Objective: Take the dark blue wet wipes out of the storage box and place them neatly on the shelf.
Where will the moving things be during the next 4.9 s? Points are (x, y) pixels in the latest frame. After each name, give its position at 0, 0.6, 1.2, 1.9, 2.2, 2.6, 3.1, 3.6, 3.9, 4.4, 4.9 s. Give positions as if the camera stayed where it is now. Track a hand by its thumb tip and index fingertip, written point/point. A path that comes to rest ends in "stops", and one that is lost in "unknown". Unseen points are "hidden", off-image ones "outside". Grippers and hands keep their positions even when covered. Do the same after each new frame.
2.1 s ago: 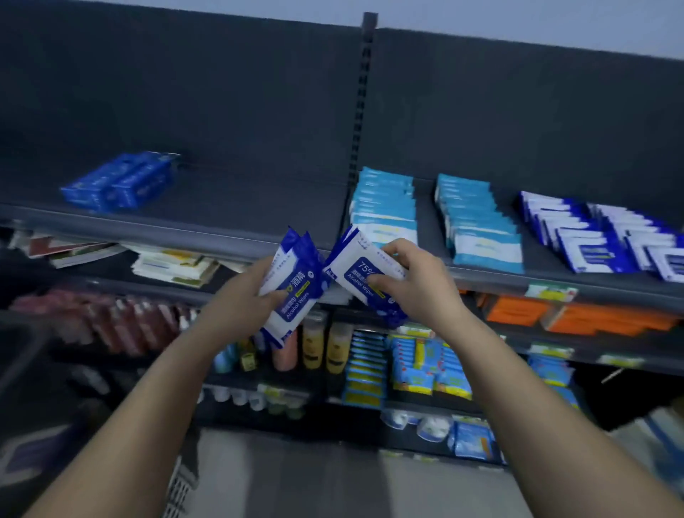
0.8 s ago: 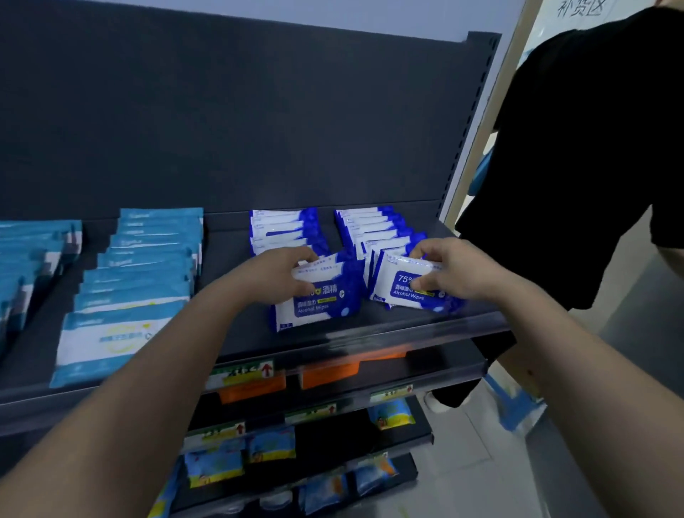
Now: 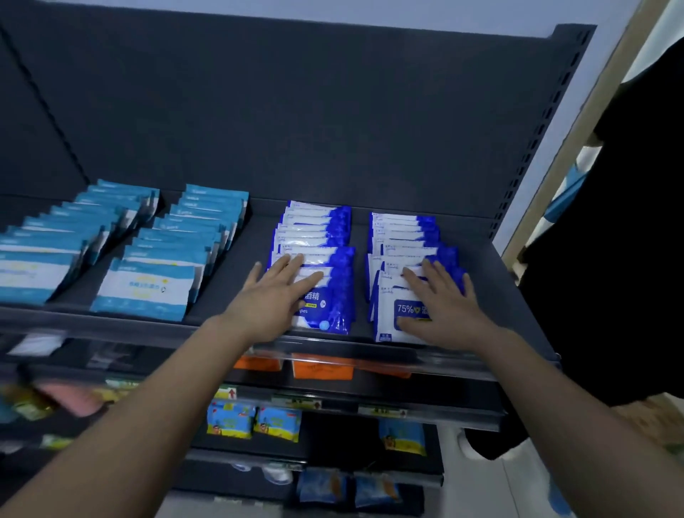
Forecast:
bunch of dark blue wet wipe packs: (312, 302) (330, 290) stops
bunch of dark blue wet wipe packs: (417, 310) (432, 305) stops
left hand: (301, 298)/(320, 266) (117, 340)/(117, 313) outside unknown
right hand: (397, 318)/(406, 263) (232, 314)/(232, 274) outside outside outside outside outside outside outside outside outside

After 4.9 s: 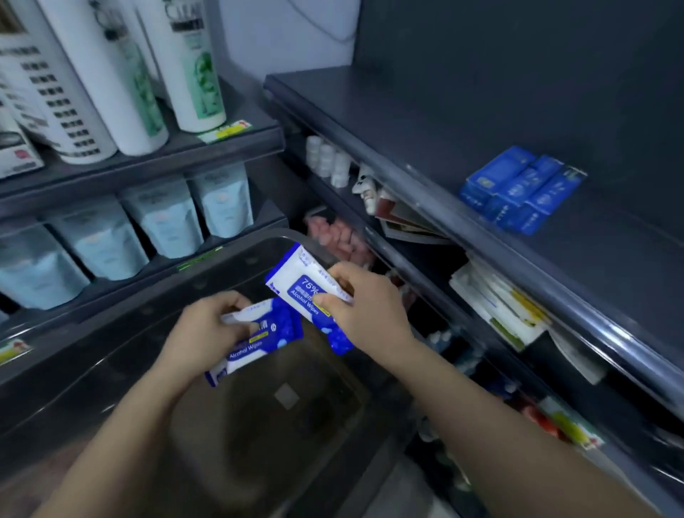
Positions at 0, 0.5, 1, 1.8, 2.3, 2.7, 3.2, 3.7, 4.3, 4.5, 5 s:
dark blue wet wipe pack: (254, 339) (432, 343) outside hidden hidden hidden hidden hidden hidden hidden hidden
dark blue wet wipe pack: (313, 298) (557, 355) outside hidden hidden hidden hidden hidden hidden hidden hidden
left hand: (255, 329)/(252, 321) (422, 323)/(420, 319) outside unknown
right hand: (318, 295)/(326, 290) (568, 355)/(578, 353) outside unknown

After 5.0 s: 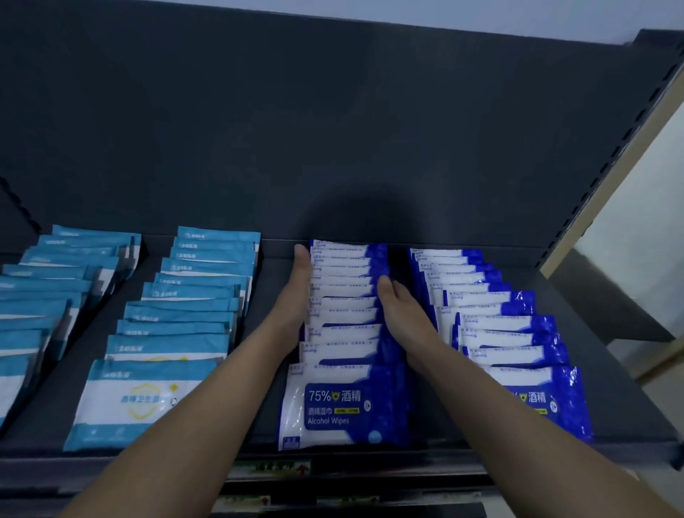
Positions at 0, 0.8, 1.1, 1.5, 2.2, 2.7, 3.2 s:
left hand: (308, 239)/(344, 269) (308, 277)/(304, 285) (325, 281)/(335, 289) (376, 297)/(362, 256) (463, 252)/(457, 272) (447, 306)/(444, 295) (441, 257)/(430, 267)
right hand: (384, 272)/(389, 273) (377, 280)/(399, 269) (379, 298)/(399, 277) (426, 279)/(437, 250) (505, 262)/(492, 272) (492, 300)/(502, 301) (498, 258)/(494, 258)

